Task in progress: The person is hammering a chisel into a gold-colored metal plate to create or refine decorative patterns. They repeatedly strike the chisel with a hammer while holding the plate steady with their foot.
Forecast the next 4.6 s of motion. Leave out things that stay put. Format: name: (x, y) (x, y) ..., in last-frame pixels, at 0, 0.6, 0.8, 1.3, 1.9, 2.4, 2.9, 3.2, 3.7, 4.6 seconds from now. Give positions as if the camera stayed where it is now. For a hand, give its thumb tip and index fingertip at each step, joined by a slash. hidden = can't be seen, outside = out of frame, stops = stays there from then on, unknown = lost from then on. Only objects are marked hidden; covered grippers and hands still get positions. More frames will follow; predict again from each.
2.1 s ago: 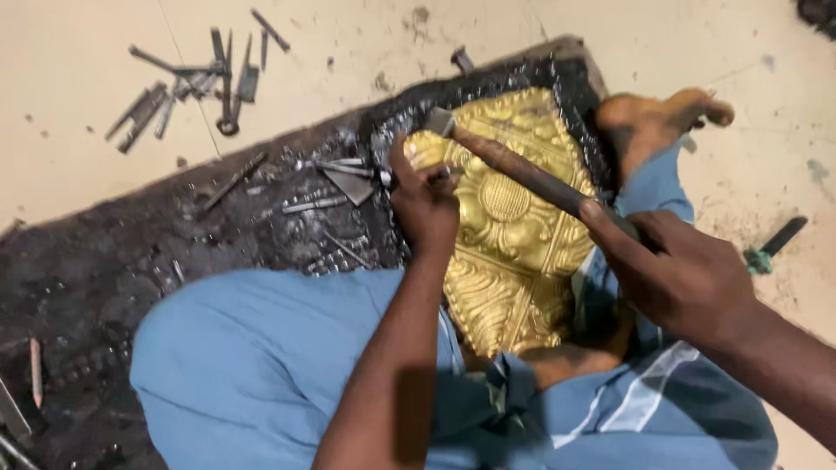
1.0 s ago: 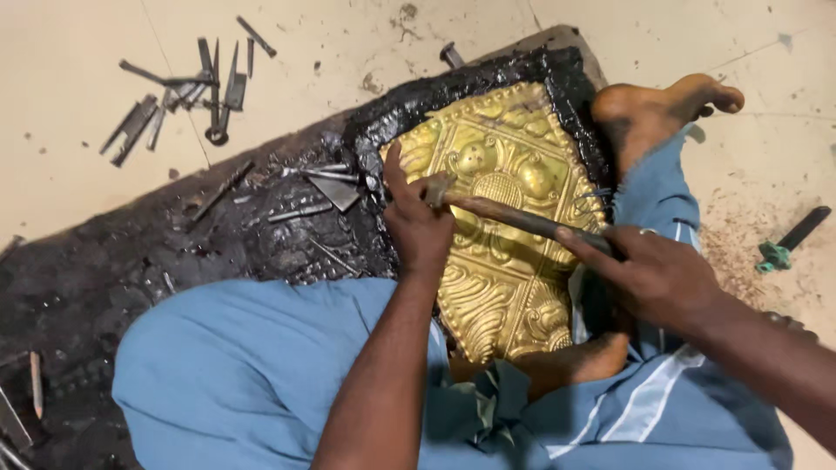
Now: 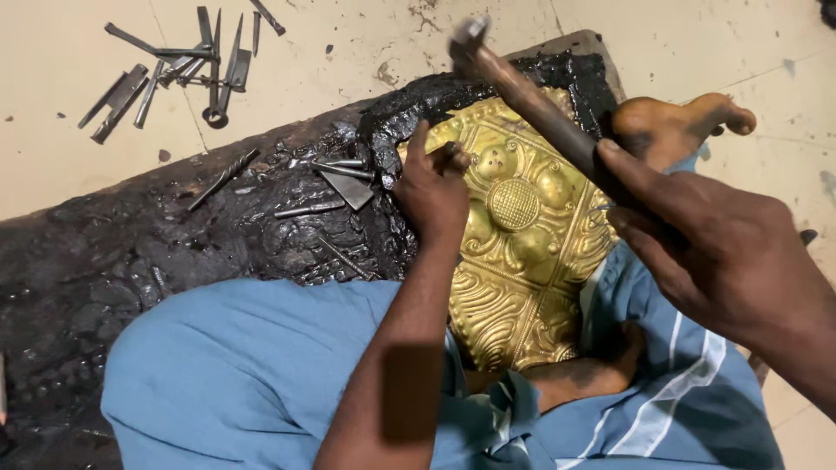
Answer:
wooden-handled hammer: (555, 128) (513, 160) (575, 74) (550, 150) (721, 225) (719, 380) (758, 375) (651, 374) (561, 365) (578, 336)
short dark steel chisel: (449, 155) (443, 148) (449, 150) (456, 148) (429, 124) (413, 167) (516, 195) (517, 299) (513, 292) (540, 265)
left hand: (459, 157)/(422, 123) (459, 157)/(394, 119) (455, 157)/(395, 115) (468, 151)/(413, 97) (435, 116)/(410, 92) (432, 166)/(426, 147) (502, 200)/(516, 201) (510, 305)/(527, 297) (515, 295)/(526, 287) (526, 282)/(547, 268)
right hand: (625, 236)/(621, 160) (604, 217)/(564, 156) (601, 207)/(572, 143) (625, 206)/(585, 148) (693, 327)/(728, 280) (707, 447)/(721, 407) outside/(738, 432) (653, 452)/(673, 408) (607, 424)/(593, 369) (623, 374)/(617, 343)

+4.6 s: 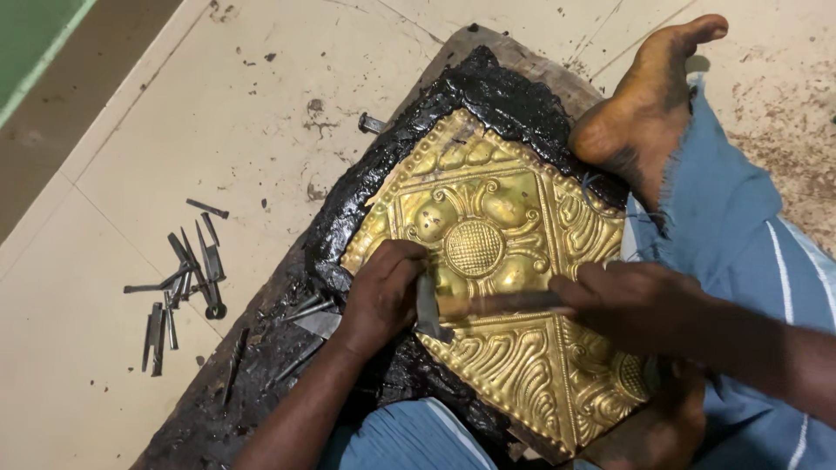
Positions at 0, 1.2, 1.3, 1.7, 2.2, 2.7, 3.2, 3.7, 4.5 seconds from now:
wooden-handled hammer: (512, 303) (536, 339) (511, 278) (524, 394) (503, 324) (520, 325) (533, 369) (550, 357) (525, 339)
short dark steel chisel: (423, 266) (422, 275) (419, 280) (426, 274) (427, 277) (427, 277) (431, 274) (436, 273) (417, 282)
right hand: (576, 319)/(558, 289) (576, 323)/(595, 327) (579, 311)/(582, 298) (569, 330)/(578, 306) (578, 314)/(578, 303) (598, 308)/(576, 296) (587, 301)/(608, 293) (573, 296)/(596, 286) (597, 355)/(562, 294)

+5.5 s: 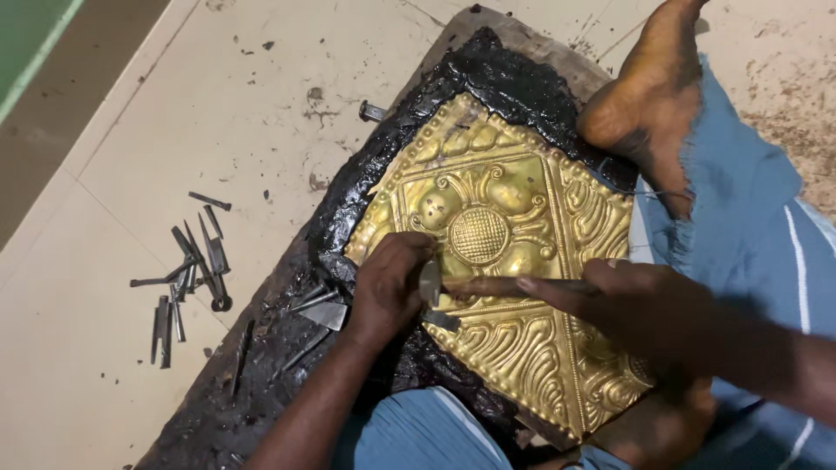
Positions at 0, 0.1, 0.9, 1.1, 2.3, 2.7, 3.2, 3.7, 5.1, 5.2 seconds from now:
wooden-handled hammer: (515, 286) (504, 317) (515, 280) (538, 387) (527, 297) (543, 298) (575, 261) (536, 252) (524, 294) (521, 292)
short dark steel chisel: (432, 256) (433, 259) (437, 250) (435, 257) (444, 259) (451, 247) (331, 227) (382, 195) (284, 386) (280, 394)
slim steel punch: (304, 350) (304, 350) (304, 350) (304, 350) (304, 350) (304, 350) (304, 350) (304, 350) (279, 336) (266, 327)
left hand: (439, 263)/(427, 250) (411, 255)/(428, 251) (435, 265)/(431, 249) (436, 259)/(431, 247) (435, 256)/(442, 242) (449, 260)/(453, 244) (343, 222)/(328, 207) (390, 202)/(388, 188) (276, 340)/(279, 326) (275, 327)/(274, 315)
right hand: (596, 325)/(545, 293) (582, 328)/(610, 335) (587, 347)/(631, 336) (599, 373)/(624, 322) (580, 300)/(621, 331) (597, 325)/(563, 301) (597, 330)/(602, 269) (584, 342)/(586, 280) (553, 351)/(547, 303) (547, 356)/(543, 304)

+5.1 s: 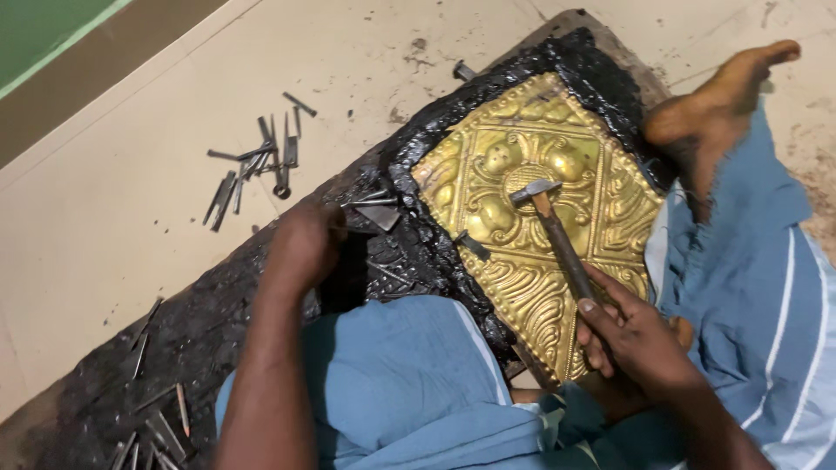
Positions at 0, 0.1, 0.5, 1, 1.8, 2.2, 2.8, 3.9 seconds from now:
wooden-handled hammer: (564, 255) (562, 251) (566, 250) (572, 217) (687, 148) (591, 167) (651, 153) (570, 161)
slim steel punch: (340, 230) (339, 214) (437, 129) (478, 141) (492, 134) (489, 139) stops
left hand: (333, 235)/(338, 224) (342, 219)/(343, 208) (449, 137)/(442, 116) (484, 144)/(480, 134) (480, 143)/(492, 132) (487, 148)/(490, 137) (488, 153)/(486, 140) (496, 145)/(491, 130)
right hand: (580, 304)/(579, 269) (573, 307)/(576, 269) (578, 302)/(583, 269) (585, 285)/(596, 239) (648, 224)/(691, 177) (593, 238)/(601, 196) (651, 225)/(670, 185) (600, 230)/(598, 184)

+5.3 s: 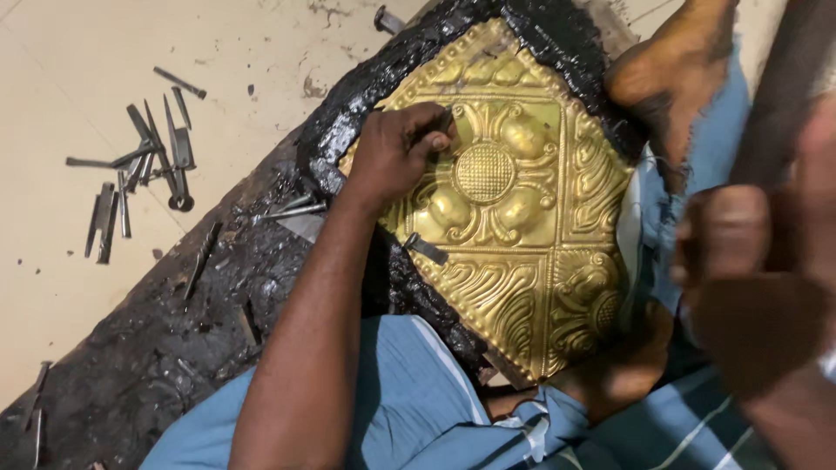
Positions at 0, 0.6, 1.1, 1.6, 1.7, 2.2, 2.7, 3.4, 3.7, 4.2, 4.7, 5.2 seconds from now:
wooden-handled hammer: (781, 85) (666, 105) (539, 156) (716, 101) (625, 117) (638, 113) (550, 144) (662, 156) (544, 185) (524, 166) (477, 160) (581, 114)
slim steel punch: (445, 119) (443, 117) (450, 117) (451, 112) (453, 121) (458, 115) (448, 113) (335, 105) (396, 138) (404, 116) (408, 110) (406, 94)
left hand: (447, 141)/(443, 132) (449, 139)/(448, 128) (452, 137)/(451, 126) (454, 142)/(453, 122) (456, 139)/(455, 124) (463, 137)/(460, 117) (470, 123)/(462, 114) (343, 106)/(330, 87) (404, 130)/(395, 120) (414, 124)/(411, 112) (410, 118)/(417, 108) (410, 114)/(404, 96)
right hand: (671, 196)/(670, 189) (670, 200)/(676, 135) (593, 257)/(588, 187) (696, 203)/(719, 133) (640, 215)/(629, 162) (656, 210)/(666, 157) (598, 248)/(595, 188) (628, 243)/(665, 182) (566, 279)/(574, 223) (564, 261)/(573, 204) (521, 256)/(513, 196) (581, 221)/(598, 152)

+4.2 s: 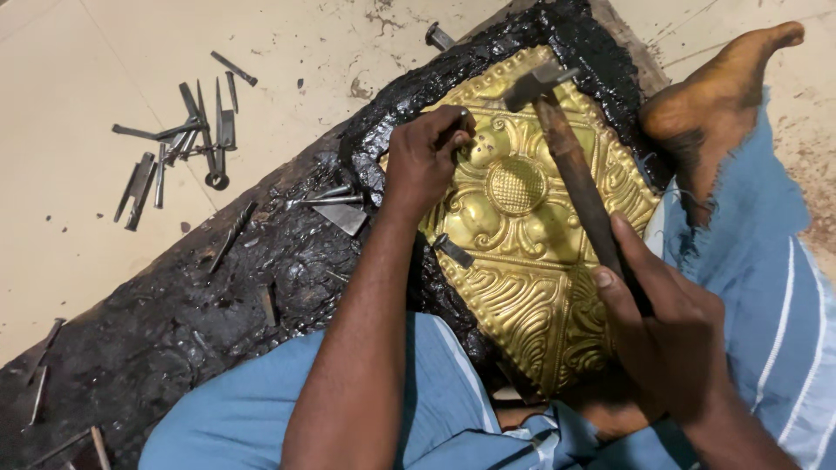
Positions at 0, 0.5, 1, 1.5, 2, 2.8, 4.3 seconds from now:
wooden-handled hammer: (581, 183) (544, 170) (652, 140) (703, 134) (553, 156) (722, 150) (570, 184)
slim steel punch: (462, 123) (465, 118) (469, 103) (461, 116) (461, 121) stops
left hand: (471, 132)/(469, 120) (466, 125)/(474, 118) (469, 122)/(467, 104) (467, 123)/(468, 117) (471, 121)/(468, 114) (459, 138)/(465, 131) (470, 135)/(475, 137)
right hand: (609, 276)/(625, 223) (572, 265)/(576, 207) (636, 238)/(665, 176) (670, 228)/(703, 166) (595, 263)/(602, 197) (689, 236)/(739, 170) (599, 274)/(611, 215)

